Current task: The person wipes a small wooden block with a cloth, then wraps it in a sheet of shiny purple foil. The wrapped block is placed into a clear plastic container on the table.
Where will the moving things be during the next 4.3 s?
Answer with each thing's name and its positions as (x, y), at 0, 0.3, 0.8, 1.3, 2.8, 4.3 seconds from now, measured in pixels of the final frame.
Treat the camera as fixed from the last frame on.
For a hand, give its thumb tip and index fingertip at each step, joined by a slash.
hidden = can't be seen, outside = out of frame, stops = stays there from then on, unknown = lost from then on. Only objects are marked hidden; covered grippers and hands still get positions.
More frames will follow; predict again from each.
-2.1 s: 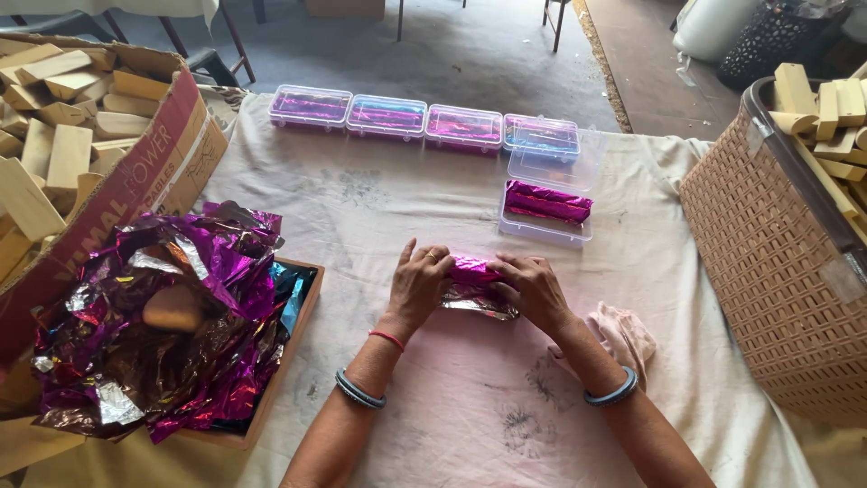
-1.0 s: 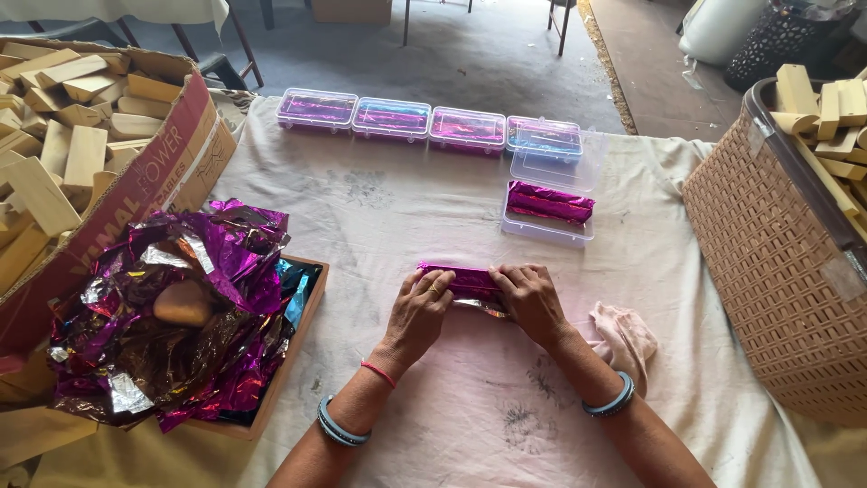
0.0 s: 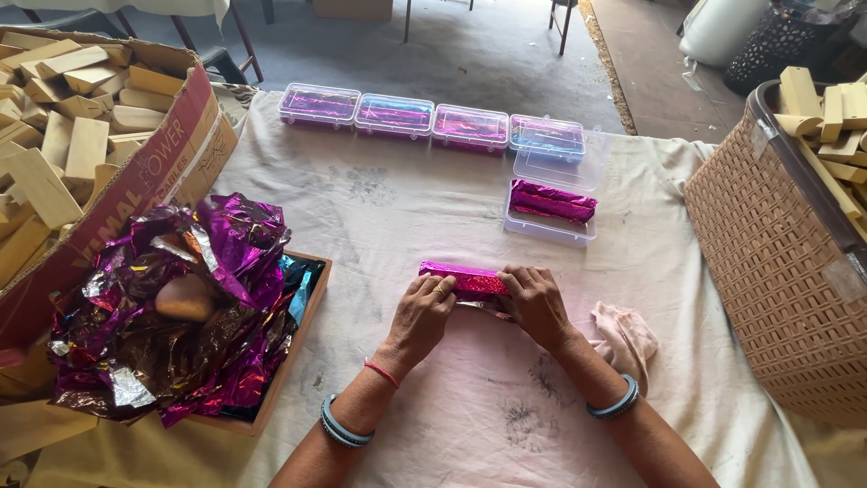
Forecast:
purple foil-wrapped block: (466, 281) (467, 282) (471, 287) (480, 273) (468, 278) (544, 198)
left hand: (444, 300)/(452, 295) (442, 302)/(450, 296) (444, 305)/(450, 302) (454, 262)/(446, 235) (434, 260)/(426, 237) (520, 196)/(529, 208)
right hand: (497, 296)/(499, 272) (496, 300)/(499, 272) (501, 300)/(495, 270) (506, 287)/(503, 264) (489, 289)/(485, 264) (562, 216)/(562, 195)

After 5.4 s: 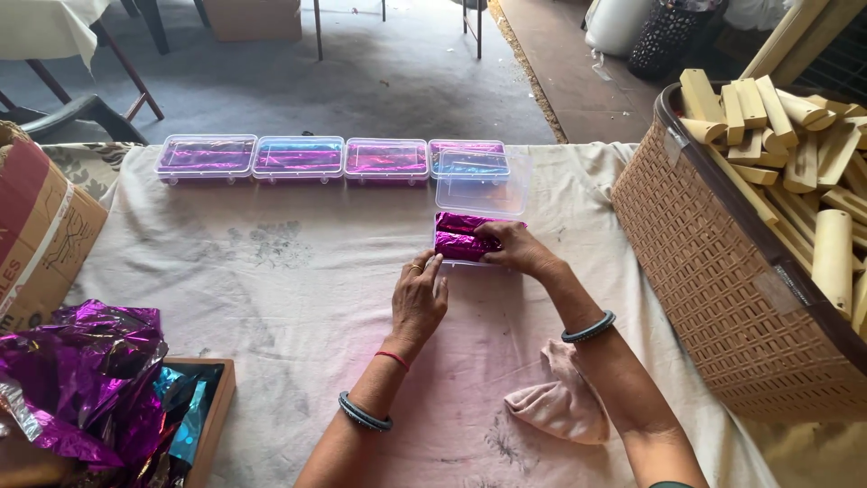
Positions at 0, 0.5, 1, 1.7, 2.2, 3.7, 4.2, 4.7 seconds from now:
left hand: (444, 279)/(438, 254) (465, 268)/(438, 225) (452, 272)/(434, 238) (449, 277)/(435, 248) (446, 275)/(441, 255) (440, 278)/(442, 254) stops
right hand: (481, 261)/(473, 231) (511, 267)/(514, 230) (518, 256)/(519, 231) (520, 254)/(524, 241) (455, 244)/(460, 230) (449, 249)/(466, 224) (521, 247)/(528, 233) (518, 225)/(515, 221)

